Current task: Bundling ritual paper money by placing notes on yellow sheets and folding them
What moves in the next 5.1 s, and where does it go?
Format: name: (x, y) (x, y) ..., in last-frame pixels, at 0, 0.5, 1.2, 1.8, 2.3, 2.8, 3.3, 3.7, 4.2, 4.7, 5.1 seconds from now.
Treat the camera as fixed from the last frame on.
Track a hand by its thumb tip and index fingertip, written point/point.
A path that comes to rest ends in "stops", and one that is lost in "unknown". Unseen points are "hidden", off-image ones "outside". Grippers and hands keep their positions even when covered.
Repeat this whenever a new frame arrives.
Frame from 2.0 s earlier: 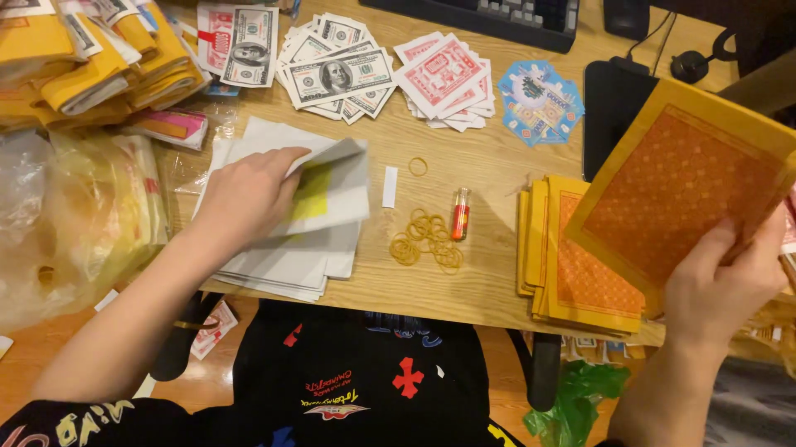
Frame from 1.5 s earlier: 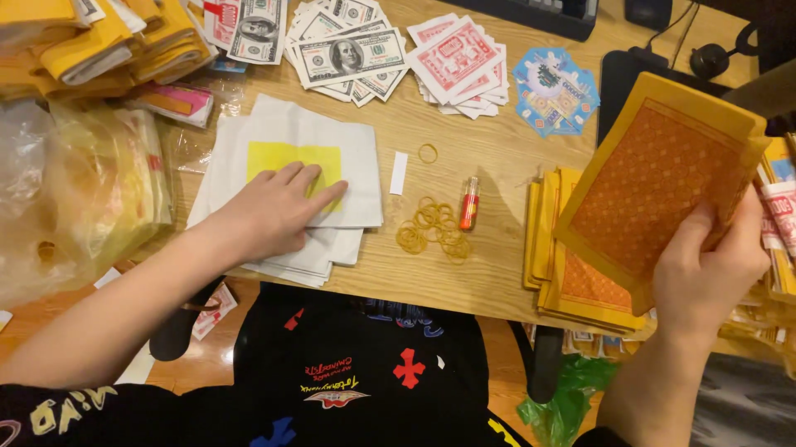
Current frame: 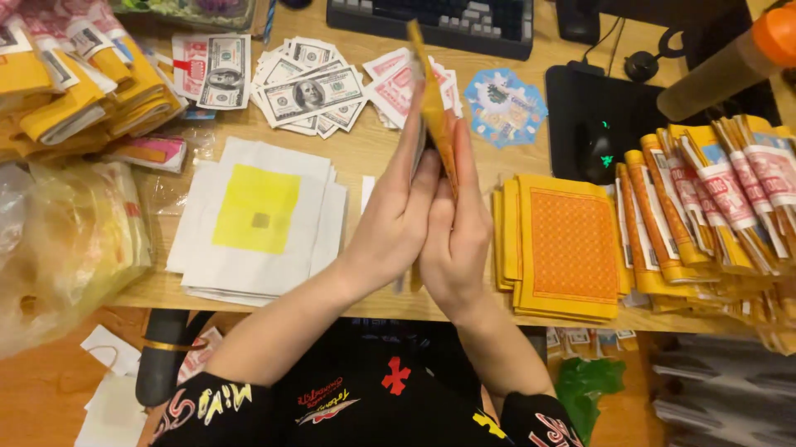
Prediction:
yellow sheets with orange pattern: (434, 112) (451, 113) (439, 150) (465, 97) (451, 129) (474, 267) (430, 214) (447, 207) (514, 208) (518, 198) (501, 198)
white sheets with yellow square: (418, 130) (412, 132) (419, 206) (447, 173) (433, 201) (357, 301) hidden hidden hidden hidden hidden
imitation hundred-dollar note: (312, 94) (312, 94) (312, 94) (312, 94) (312, 94) (312, 94) (312, 94) (312, 94) (319, 93) (324, 69) (319, 57)
left hand: (431, 161)/(417, 88) (453, 204)/(435, 112) (403, 181)/(396, 167) (359, 163)/(371, 137) (385, 193)/(388, 176) (357, 241)/(412, 207) (417, 210)/(423, 188) (430, 228)/(429, 210) (317, 101)/(293, 79) (304, 82)/(300, 74) (300, 76)/(303, 67)
right hand: (452, 183)/(468, 124) (455, 226)/(448, 159) (520, 243)/(488, 187) (504, 166)/(519, 136) (485, 213)/(492, 174) (517, 231)/(506, 224) (499, 181)/(453, 156) (440, 195)/(449, 179) (506, 203)/(505, 180) (505, 197)/(505, 176) (501, 187)/(504, 175)

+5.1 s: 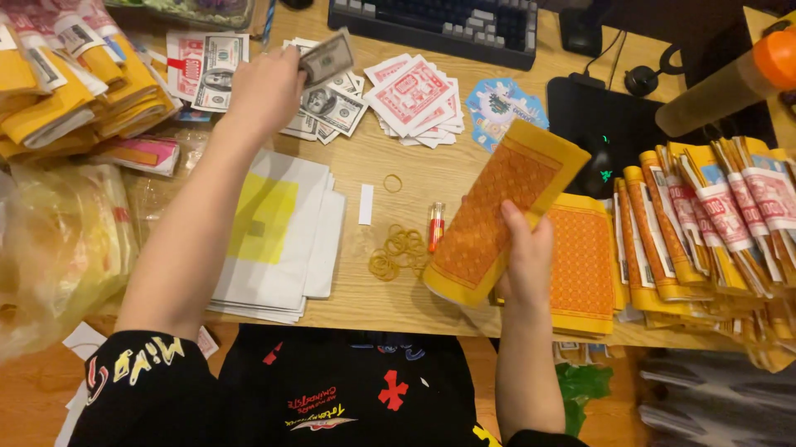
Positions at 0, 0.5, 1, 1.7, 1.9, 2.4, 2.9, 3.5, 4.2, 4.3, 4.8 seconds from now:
yellow sheets with orange pattern: (504, 214) (469, 172) (418, 175) (399, 197) (381, 192) (391, 178) (390, 190) (321, 178) (314, 177) (338, 182) (380, 214)
imitation hundred-dollar note: (321, 60) (449, 183) (416, 185) (394, 200) (381, 193) (379, 187) (383, 206) (317, 190) (306, 178) (330, 181) (374, 213)
blue ritual note: (506, 109) (506, 109) (506, 109) (505, 102) (508, 87) (430, 156) (434, 167) (334, 119) hidden hidden hidden
red and white ritual note: (410, 93) (410, 93) (410, 93) (410, 93) (410, 93) (410, 93) (410, 93) (405, 93) (414, 95) (412, 148) (416, 222)
left hand: (301, 78)/(304, 69) (444, 185)/(439, 167) (417, 187)/(409, 163) (392, 205)/(394, 185) (380, 197)/(378, 173) (389, 184)/(394, 163) (394, 205)/(394, 173) (322, 193)/(327, 166) (309, 179)/(312, 155) (324, 181)/(330, 156) (373, 193)/(377, 177)
right hand: (505, 204)/(508, 190) (489, 177)/(484, 146) (452, 149)/(449, 121) (506, 124)/(520, 117) (517, 102)/(523, 110) (439, 169)/(418, 159) (468, 193)/(428, 172) (438, 114)/(413, 85) (437, 99)/(430, 71) (432, 141)/(418, 98) (424, 199)/(398, 194)

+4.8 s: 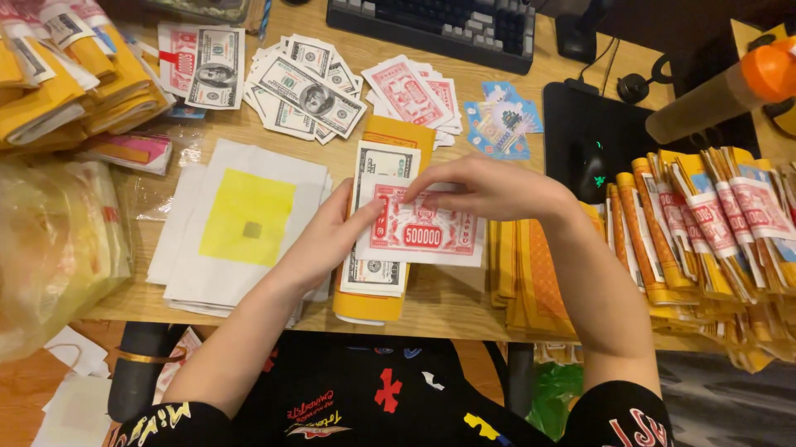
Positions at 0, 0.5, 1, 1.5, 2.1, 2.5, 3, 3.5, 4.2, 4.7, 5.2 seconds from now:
yellow sheets with orange pattern: (383, 217) (377, 187) (361, 189) (323, 198) (375, 238) (389, 258) (389, 223) (405, 190) (432, 226) (434, 187) (428, 166)
imitation hundred-dollar note: (379, 217) (376, 214) (360, 201) (317, 209) (367, 249) (380, 267) (384, 233) (399, 202) (410, 211) (419, 217) (417, 179)
red and white ritual note: (420, 226) (399, 217) (380, 204) (334, 209) (381, 253) (395, 271) (399, 235) (446, 225) (423, 193) (431, 221) (434, 180)
rubber band: hidden hidden hidden (400, 242) (405, 236) (416, 231) (434, 222) hidden hidden hidden hidden
left hand: (378, 197)/(380, 180) (376, 210)/(367, 175) (340, 192)/(345, 160) (297, 196)/(308, 165) (358, 226)/(374, 205) (372, 240)/(389, 216) (371, 217)/(378, 185) (415, 232)/(402, 221) (306, 262)/(351, 221) (412, 192)/(415, 164) (404, 176)/(401, 147)
right hand: (429, 204)/(403, 198) (413, 225)/(432, 184) (412, 223)/(406, 207) (401, 246)/(404, 235) (406, 244)/(408, 236) (414, 241)/(406, 242) (439, 230)/(448, 189) (416, 212)/(432, 201) (427, 240)/(446, 210) (449, 199)/(449, 175) (438, 184)/(438, 169)

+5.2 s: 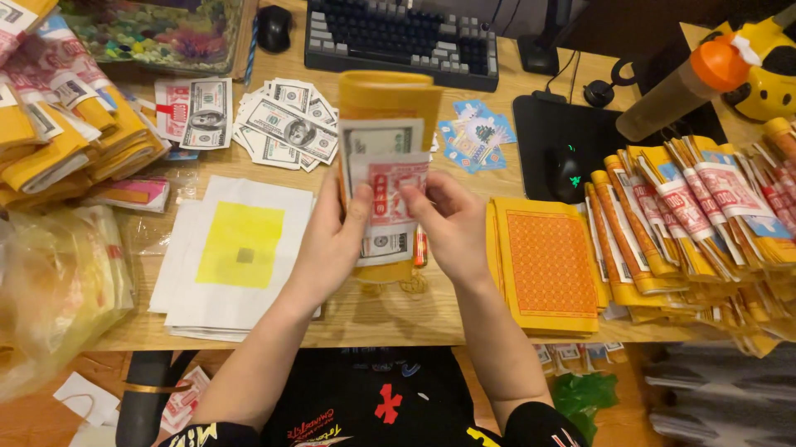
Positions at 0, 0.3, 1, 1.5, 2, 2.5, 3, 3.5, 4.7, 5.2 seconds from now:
yellow sheets with orange pattern: (386, 178) (398, 185) outside outside hidden hidden hidden hidden hidden hidden
red and white ritual note: (394, 190) (404, 199) outside outside hidden hidden hidden hidden hidden hidden
yellow sheets with orange pattern: (546, 263) (546, 263) (546, 263) (546, 263) (546, 263) (547, 261) (548, 249) (386, 226) (453, 201) (431, 183)
white sheets with yellow square: (241, 250) (241, 250) (241, 250) (241, 250) (241, 250) (245, 246) (253, 239) (321, 276) (416, 265) (438, 243)
left hand: (366, 188)/(366, 165) (373, 198)/(386, 183) (239, 223)/(254, 225) (206, 222)/(228, 224) (200, 243)/(185, 226) (229, 253)/(189, 216) (232, 244)/(239, 227) (316, 226)/(337, 213) (334, 263)/(357, 203) (372, 252)/(375, 212)
right hand: (403, 195)/(402, 181) (407, 199)/(411, 186) (785, 167)/(795, 133) (723, 175)/(737, 161) (568, 250)/(582, 249) (556, 252)/(593, 235) (583, 243)/(600, 228) (432, 209)/(441, 184) (493, 263)/(476, 214) (502, 230)/(501, 214)

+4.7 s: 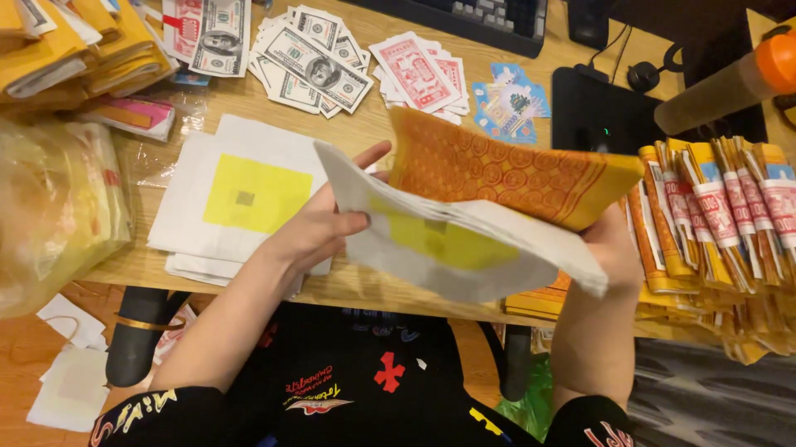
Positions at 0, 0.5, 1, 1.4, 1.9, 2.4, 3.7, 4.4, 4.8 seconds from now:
yellow sheets with orange pattern: (510, 174) (477, 150) (494, 203) (442, 268) (426, 211) (436, 215) (503, 193) (474, 167) (451, 161)
white sheets with yellow square: (448, 236) (469, 215) (470, 236) (476, 295) (457, 213) (483, 180) hidden hidden hidden
imitation hundred-dollar note: (317, 67) (317, 67) (317, 67) (317, 67) (317, 67) (317, 67) (360, 62) (468, 170) (448, 168)
left hand: (364, 223)/(389, 160) (405, 216)/(410, 173) (383, 214)/(389, 202) (440, 219)/(464, 233) (422, 169)/(419, 172) (424, 189)/(429, 191) (340, 55)/(334, 53) (456, 170)/(452, 161) (441, 174)/(431, 146)
right hand: (537, 247)/(526, 191) (540, 211)/(539, 194) (563, 220)/(550, 195) (501, 225)/(480, 215) (522, 194)/(508, 160) (457, 198)/(461, 172) (518, 176)/(530, 151) (507, 159)/(510, 127) (470, 146)/(485, 115)

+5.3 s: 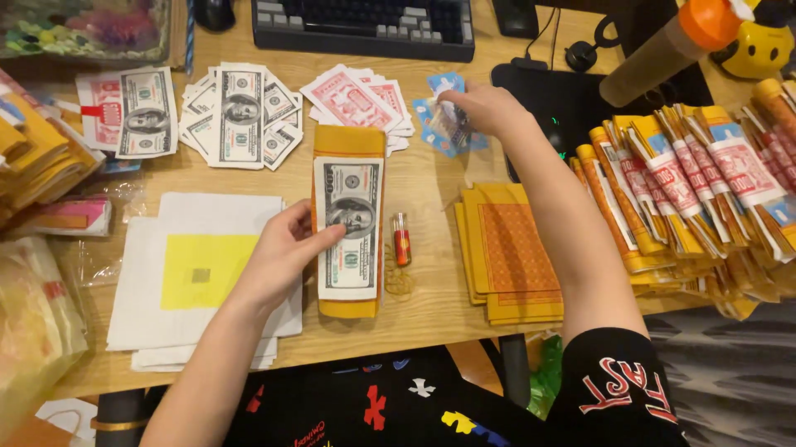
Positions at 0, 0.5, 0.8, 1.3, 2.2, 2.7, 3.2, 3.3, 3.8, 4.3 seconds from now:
yellow sheets with orange pattern: (350, 221) (347, 223) (343, 224) (321, 208) (342, 225) (277, 224) (267, 232) (266, 228) (319, 243) (309, 226)
white sheets with yellow square: hidden hidden hidden (345, 192) (365, 175) (301, 210) hidden hidden hidden hidden
imitation hundred-dollar note: (348, 228) (346, 223) (340, 225) (312, 220) (334, 256) (262, 242) (255, 236) (255, 232) (312, 248) (308, 246)
blue ritual note: (450, 118) (451, 114) (458, 85) (440, 134) hidden hidden hidden hidden hidden hidden
red and white ritual note: (350, 101) (350, 101) (350, 101) (350, 101) (350, 101) (343, 107) (337, 81) (335, 97) (347, 241) (355, 227)
left hand: (342, 230)/(341, 215) (340, 231)/(343, 212) (336, 229)/(341, 207) (315, 216)/(317, 190) (334, 243)/(334, 212) (269, 239)/(267, 219) (257, 234)/(257, 209) (259, 230)/(257, 205) (301, 239)/(306, 201) (310, 234)/(295, 202)
right hand: (478, 123)/(444, 101) (465, 129)/(465, 111) (472, 107)/(483, 86) (435, 143)/(440, 131) (360, 222)/(353, 196) (352, 116)/(376, 108) (352, 98)/(346, 89) (357, 115)/(343, 97) (354, 261)/(328, 247) (383, 260)/(343, 245)

